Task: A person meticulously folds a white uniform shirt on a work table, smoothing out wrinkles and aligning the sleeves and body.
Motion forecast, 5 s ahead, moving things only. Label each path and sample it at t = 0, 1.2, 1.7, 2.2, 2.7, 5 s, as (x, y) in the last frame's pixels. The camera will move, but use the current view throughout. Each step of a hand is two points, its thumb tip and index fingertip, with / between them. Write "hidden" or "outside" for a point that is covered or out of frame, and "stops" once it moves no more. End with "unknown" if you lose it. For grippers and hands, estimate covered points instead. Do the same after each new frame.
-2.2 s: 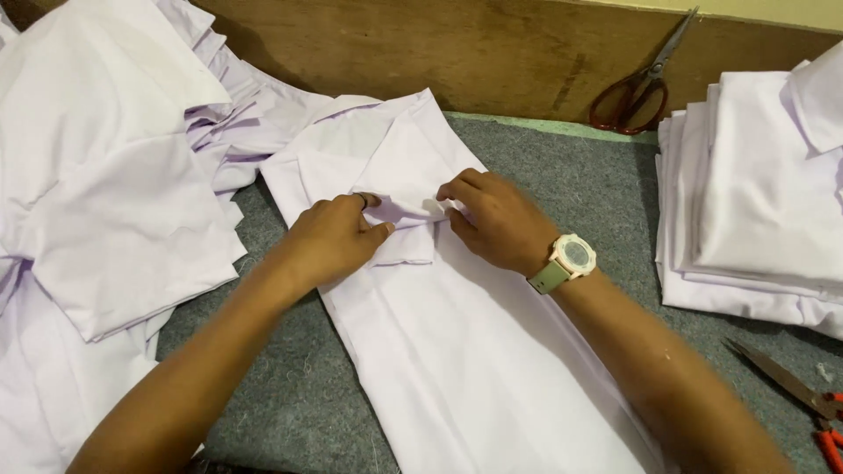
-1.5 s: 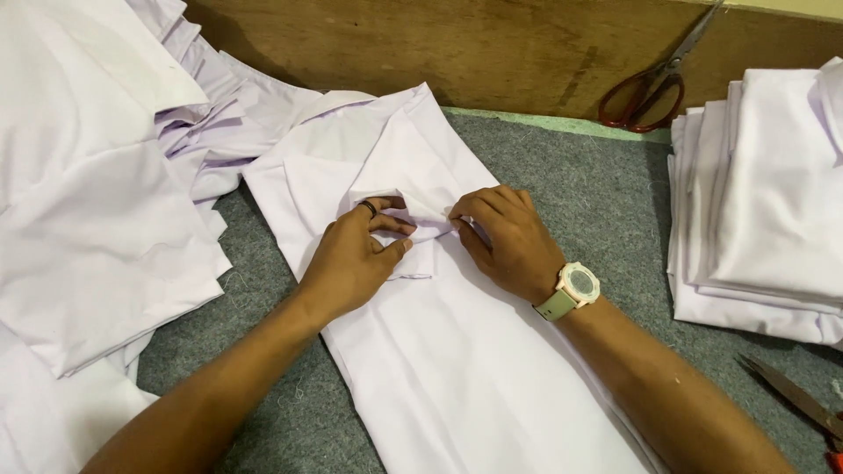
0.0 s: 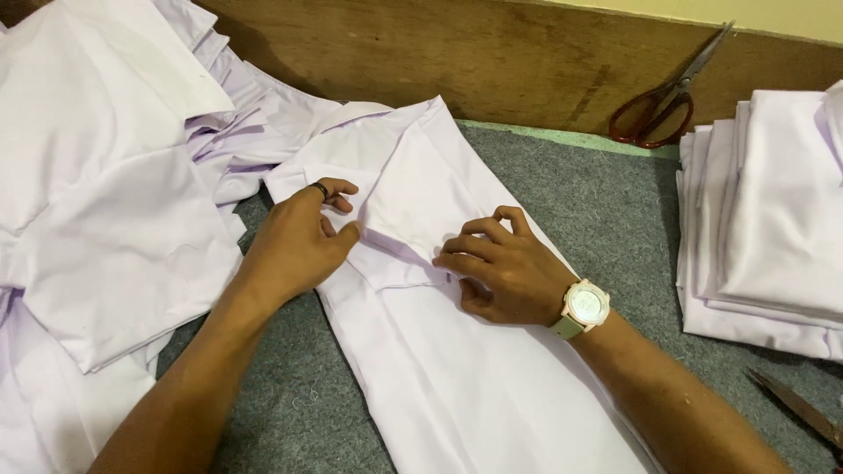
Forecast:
left hand: (357, 230)/(355, 196) (358, 241)/(356, 220) (431, 172)/(421, 137) (449, 191)/(427, 152) (481, 153)/(458, 113) unknown
right hand: (461, 276)/(438, 263) (435, 308)/(427, 245) (425, 317)/(409, 260) (456, 276)/(462, 217) (509, 345)/(521, 270) outside/(737, 467)

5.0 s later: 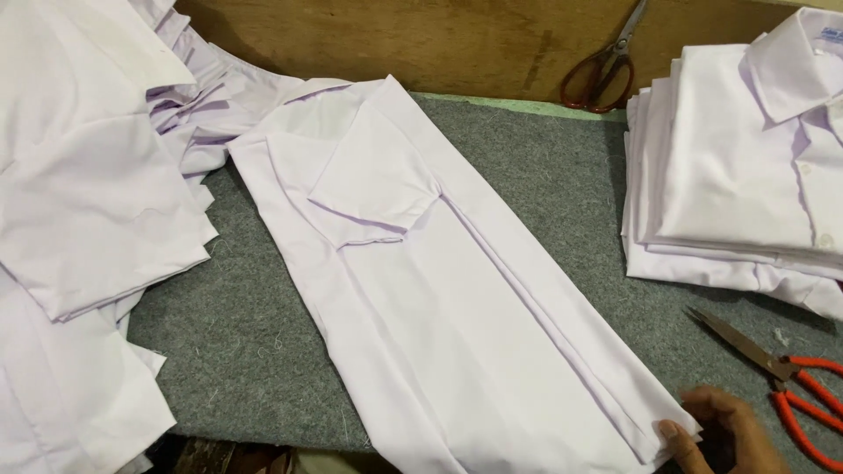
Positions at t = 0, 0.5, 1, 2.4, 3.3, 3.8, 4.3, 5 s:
white uniform shirt: (441, 290) (445, 288) (436, 285) (456, 291) (455, 288) (435, 284) (419, 266) (413, 264)
right hand: (662, 423)/(684, 400) (716, 422)/(698, 408) (678, 339)/(667, 316) (702, 430)/(683, 383) (715, 400)/(695, 376) (640, 312)/(616, 291) (559, 260)/(544, 242) (541, 418)/(553, 344)

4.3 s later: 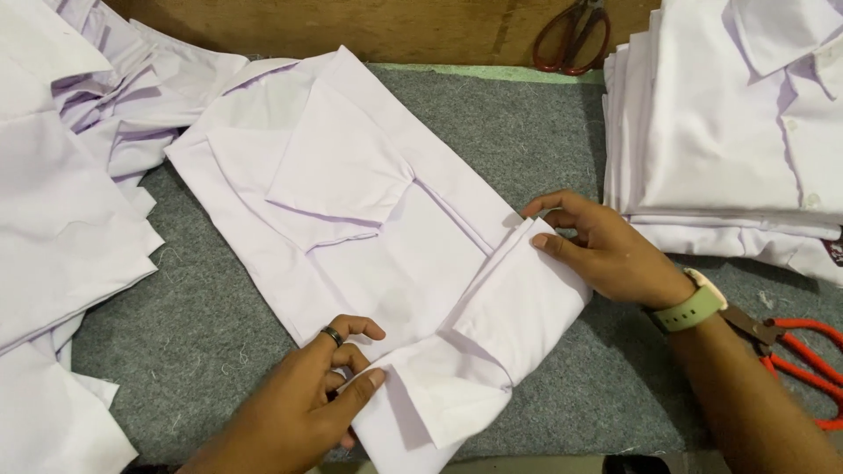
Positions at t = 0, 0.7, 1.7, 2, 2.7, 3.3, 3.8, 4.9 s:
left hand: (383, 375)/(387, 343) (373, 405)/(346, 380) outside outside/(413, 461) (414, 467)/(420, 410) (447, 465)/(451, 395) (456, 454)/(486, 435) (419, 365)/(437, 334)
right hand: (538, 238)/(522, 219) (526, 409)/(535, 331) (564, 437)/(540, 426) (558, 424)/(537, 400) (538, 394)/(518, 368) (621, 381)/(620, 362) (503, 284)/(499, 233) (558, 329)/(562, 308)

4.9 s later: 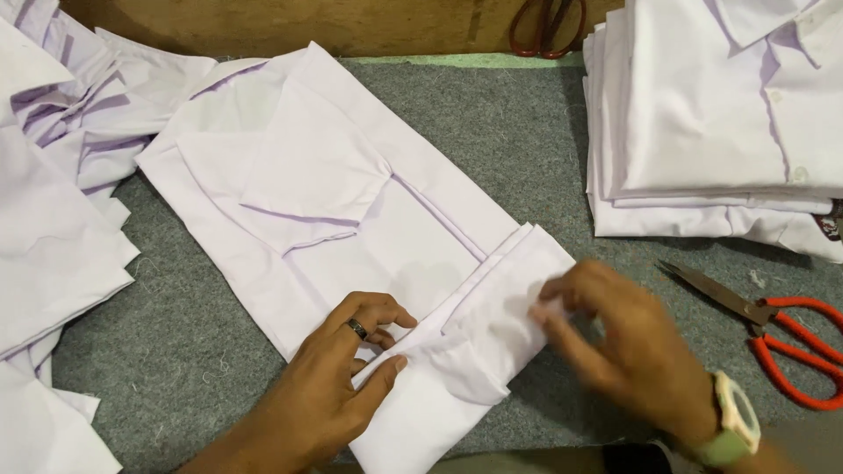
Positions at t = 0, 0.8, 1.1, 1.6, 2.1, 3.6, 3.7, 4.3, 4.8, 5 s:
left hand: (397, 363)/(415, 330) (399, 376)/(398, 351) (390, 387)/(382, 334) (358, 398)/(347, 386) (363, 384)/(350, 370) (356, 371)/(343, 351) (357, 363)/(341, 341) (465, 429)/(499, 383) (454, 413)/(493, 367) (458, 414)/(468, 317)
right hand: (536, 319)/(541, 297) (511, 386)/(507, 391) (506, 364)/(505, 340) (455, 318)/(459, 314) (441, 291)/(445, 287) (444, 313)/(432, 300) (443, 314)/(444, 302) (445, 301)/(453, 295) (433, 291)/(442, 281) (447, 276)/(447, 265)

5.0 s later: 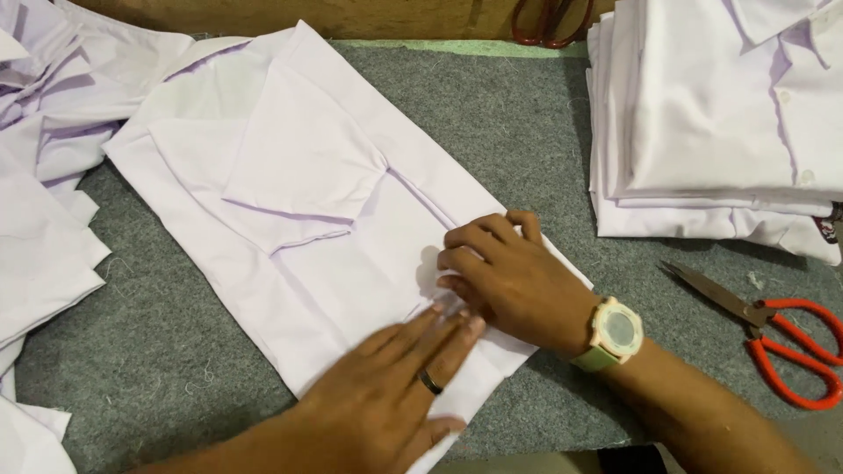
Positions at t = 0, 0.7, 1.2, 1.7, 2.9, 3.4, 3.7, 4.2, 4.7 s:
white uniform shirt: (352, 245) (346, 242) (348, 240) (347, 237) (341, 228) (355, 236) (361, 240) (356, 243) (349, 234)
left hand: (465, 428)/(475, 326) (430, 313)/(418, 313) (475, 403)/(488, 343) (457, 404)/(498, 367) unknown
right hand: (449, 279)/(449, 268) (486, 380)/(500, 369) (517, 310)/(515, 274) (473, 322)/(465, 245) (473, 274)/(461, 195) (529, 263)/(506, 210) (594, 316)/(555, 282) (571, 295)/(536, 258) (351, 225)/(333, 197)

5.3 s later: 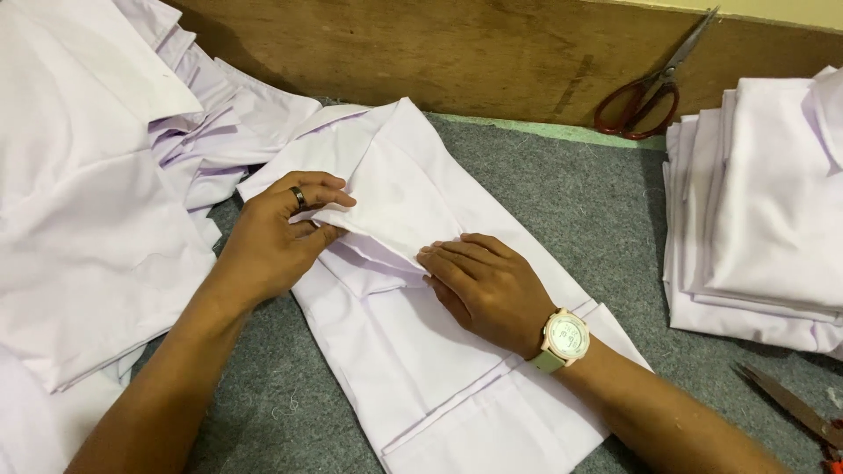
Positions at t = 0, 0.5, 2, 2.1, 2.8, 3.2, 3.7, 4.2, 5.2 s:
left hand: (338, 228)/(351, 205) (313, 229)/(327, 201) (293, 136)/(287, 121) (328, 119)/(327, 107) (431, 108)/(420, 94) (455, 245)/(448, 192) (397, 176)/(387, 147) (385, 172)/(386, 135) unknown
right hand: (427, 279)/(422, 261) (428, 283)/(430, 278) (452, 269)/(437, 239) (472, 244)/(468, 208) (509, 232)/(524, 222) (462, 268)/(462, 227) (440, 307)/(435, 248) (439, 313)/(424, 268) (677, 418)/(635, 364)

